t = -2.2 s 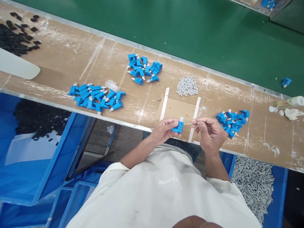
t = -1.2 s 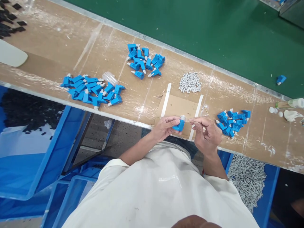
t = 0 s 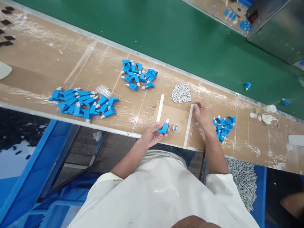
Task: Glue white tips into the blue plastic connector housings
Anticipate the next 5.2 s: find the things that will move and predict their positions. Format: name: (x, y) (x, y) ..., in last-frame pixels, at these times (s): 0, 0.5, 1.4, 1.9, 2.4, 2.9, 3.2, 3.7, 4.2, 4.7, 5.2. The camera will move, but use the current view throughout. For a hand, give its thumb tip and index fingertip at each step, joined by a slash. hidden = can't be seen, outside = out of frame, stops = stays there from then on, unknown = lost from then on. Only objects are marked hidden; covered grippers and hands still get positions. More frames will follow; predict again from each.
blue connector housing with white tip: (164, 129) (166, 129) (167, 125) (177, 128) (177, 129) (177, 131) (177, 131) (176, 131) (178, 135) (178, 137) hidden
small grey-white tip: hidden hidden hidden (187, 126) (185, 127) (183, 130) (182, 129) (180, 130) hidden hidden hidden
left hand: (166, 124)/(167, 125) (168, 124)/(169, 126) (168, 121)/(169, 123) (177, 124)/(179, 124) (179, 124)/(178, 127) (177, 126)/(177, 129) (176, 127)/(177, 128) (177, 127)/(176, 129) (181, 130)/(175, 134) (184, 133)/(178, 136) (136, 84)/(138, 85)
right hand: (194, 106)/(192, 104) (193, 99)/(190, 100) (190, 105)/(190, 105) (189, 127)/(187, 123) (187, 127)/(186, 126) (184, 130)/(183, 130) (183, 130)/(180, 132) (181, 134)/(178, 133) (187, 136)/(180, 127) (182, 134)/(178, 129) (202, 132)/(197, 127)

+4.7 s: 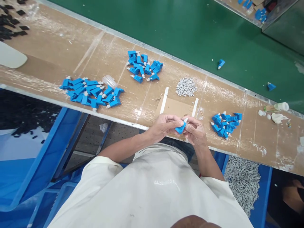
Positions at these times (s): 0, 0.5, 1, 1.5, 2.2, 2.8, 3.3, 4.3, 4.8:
blue connector housing with white tip: (221, 64) (221, 64) (221, 64) (219, 78) (215, 115) (178, 104) (168, 97) (178, 112) (184, 119)
thin wooden glue stick: hidden hidden hidden hidden hidden (187, 121) (184, 115) (190, 118) (195, 117)
left hand: (187, 123)/(180, 127) (141, 75)/(142, 76) (154, 81)/(154, 81) (142, 56)/(130, 51) (207, 119)/(201, 114) (177, 100)/(173, 101) (174, 94)/(173, 98) (179, 108)/(176, 113) (185, 116)/(180, 121)
right hand: (184, 125)/(181, 121) (206, 125)/(200, 120) (217, 68)/(223, 64) unknown

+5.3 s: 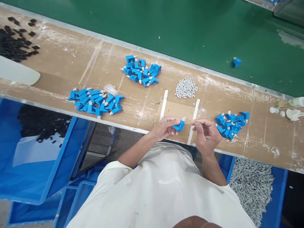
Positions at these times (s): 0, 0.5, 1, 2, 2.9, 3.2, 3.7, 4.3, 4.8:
blue connector housing with white tip: (180, 126) (178, 125) (176, 126) (161, 124) (162, 125) (165, 123) (165, 117) (172, 114) (175, 121)
blue connector housing with white tip: (237, 62) (237, 62) (237, 62) (216, 57) hidden hidden hidden (220, 112) (220, 112)
left hand: (182, 121)/(179, 126) (181, 121)/(180, 126) (178, 121)/(178, 127) (162, 119)/(164, 121) (163, 120)/(163, 120) (164, 118)/(164, 119) (163, 113)/(166, 115) (173, 108)/(174, 111) (178, 115)/(173, 119)
right hand: (197, 124)/(196, 123) (195, 124)/(192, 124) (193, 127)/(190, 126) (215, 58)/(217, 51) (194, 106)/(195, 108) (194, 103)/(197, 108) (187, 109)/(189, 109) (184, 112)/(184, 112) (185, 117)/(184, 116)

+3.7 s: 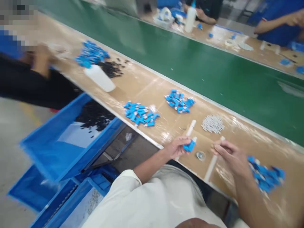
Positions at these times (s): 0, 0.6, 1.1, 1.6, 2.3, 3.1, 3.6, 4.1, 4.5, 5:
blue connector housing with white tip: (190, 146) (198, 146) (201, 152) (202, 158) (197, 156) (198, 157) (199, 158) (198, 157) (199, 157) (203, 159)
small grey-white tip: hidden (209, 148) (208, 151) (212, 154) (219, 159) (222, 156) (207, 156) hidden hidden hidden
left hand: (191, 142)/(190, 144) (202, 141)/(200, 143) (206, 148)/(198, 150) (207, 153)/(200, 157) (202, 150)/(197, 155) (203, 152)/(195, 155) (203, 153)/(199, 154) (202, 152)/(199, 153) (201, 153)/(200, 154) (207, 154)/(204, 157)
right hand: (213, 145)/(213, 145) (212, 147)/(210, 147) (211, 152)/(210, 151) (210, 170)/(213, 168) (220, 158)/(218, 158) (225, 155)/(218, 157) (210, 156)/(205, 158) (206, 154)/(203, 158) (205, 155)/(204, 159) (210, 158)/(205, 153)

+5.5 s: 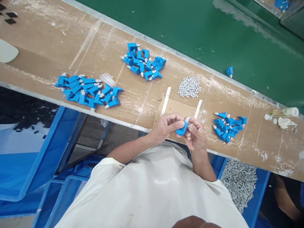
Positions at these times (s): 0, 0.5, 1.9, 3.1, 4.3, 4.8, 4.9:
blue connector housing with white tip: (229, 72) (229, 72) (229, 72) (229, 72) (195, 46) (192, 129) (195, 131)
left hand: (187, 123)/(183, 125) (186, 124)/(182, 126) (186, 122)/(183, 125) (191, 127)/(187, 127) (161, 105)/(161, 105) (188, 118)/(183, 125) (186, 121)/(184, 124)
right hand: (189, 125)/(185, 121) (188, 125)/(185, 121) (187, 124)/(185, 121) (189, 126)/(186, 120) (191, 47)/(191, 48) (190, 124)/(178, 122) (194, 128)/(186, 122)

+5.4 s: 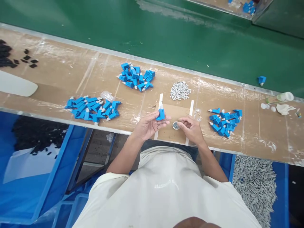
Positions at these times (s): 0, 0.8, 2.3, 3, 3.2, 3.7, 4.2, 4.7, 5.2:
blue connector housing with white tip: (161, 115) (162, 119) (164, 125) (156, 121) (155, 120) (153, 120) (159, 117) (160, 123) (160, 126)
left hand: (161, 112)/(164, 114) (165, 117)/(165, 121) (170, 123)/(171, 128) (161, 121)/(164, 124) (161, 120)/(164, 123) (160, 119)/(163, 122) (168, 117)/(170, 119) (170, 118)/(170, 123) (175, 121)/(171, 126)
right hand: (176, 123)/(177, 122) (185, 120)/(182, 122) (184, 123)/(180, 123) (191, 99)/(190, 99) (189, 97)/(189, 99) (186, 96)/(189, 100) (178, 116)/(179, 117) (177, 120)/(177, 121) (179, 122)/(177, 123)

